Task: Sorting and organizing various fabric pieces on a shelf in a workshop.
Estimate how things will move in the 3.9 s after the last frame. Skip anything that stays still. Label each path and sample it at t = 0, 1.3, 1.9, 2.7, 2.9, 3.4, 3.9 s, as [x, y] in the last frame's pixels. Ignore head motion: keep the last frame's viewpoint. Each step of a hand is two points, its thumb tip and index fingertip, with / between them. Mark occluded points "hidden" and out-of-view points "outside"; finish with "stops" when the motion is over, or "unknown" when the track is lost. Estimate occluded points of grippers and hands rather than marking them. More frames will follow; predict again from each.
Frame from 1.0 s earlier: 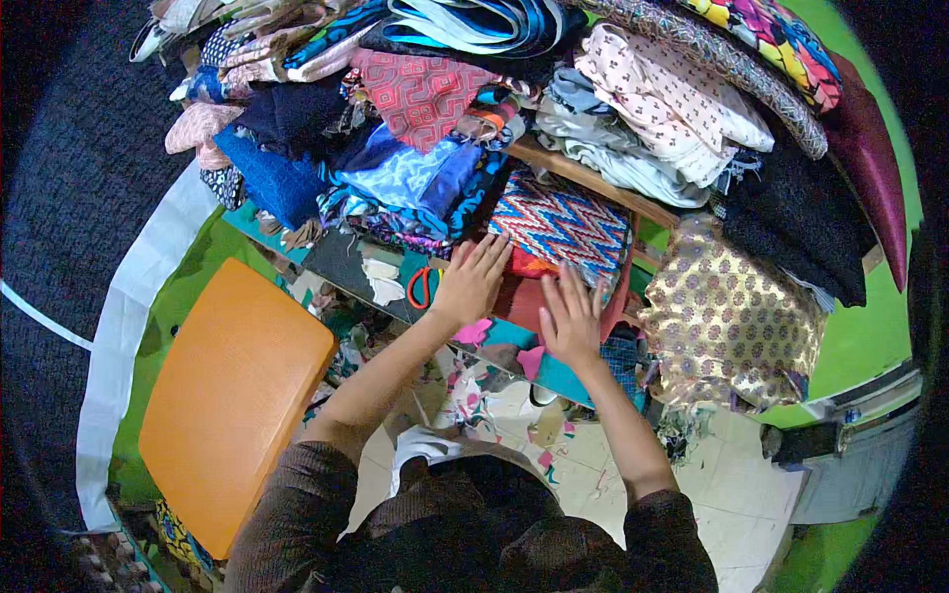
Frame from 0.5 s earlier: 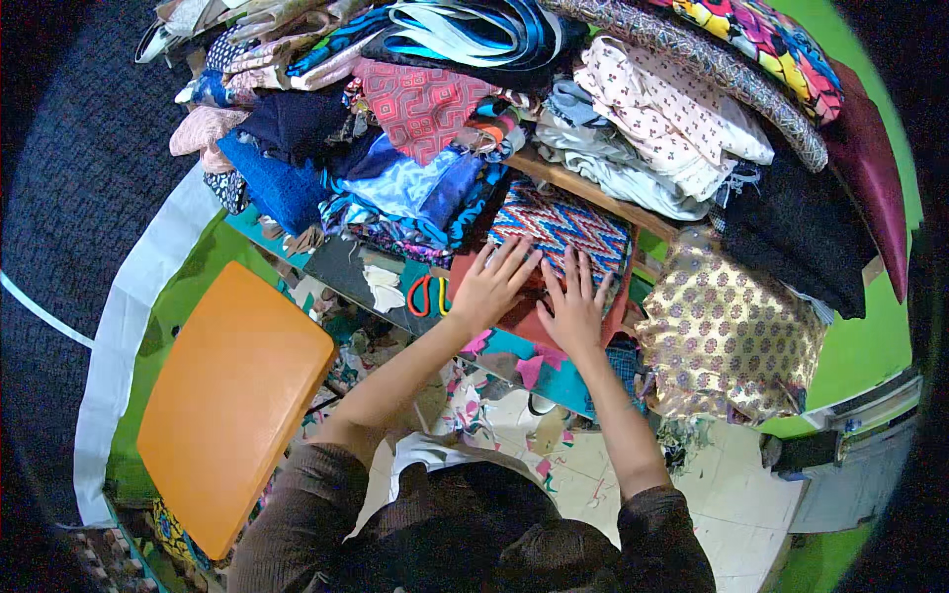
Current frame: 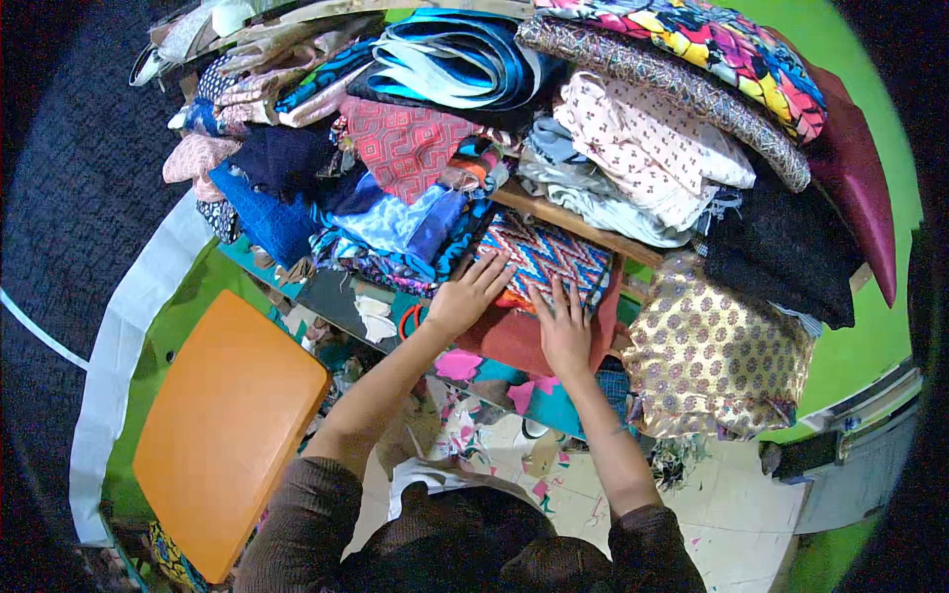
left hand: [490, 296]/[512, 266] [468, 330]/[465, 298] [480, 336]/[478, 304] [500, 331]/[522, 289] [500, 320]/[522, 282] [488, 374]/[498, 321] [467, 330]/[493, 303]
right hand: [545, 317]/[533, 286] [483, 315]/[484, 307] [495, 369]/[488, 356] [534, 336]/[540, 296] [544, 316]/[534, 286] [512, 376]/[512, 335] [544, 356]/[521, 333]

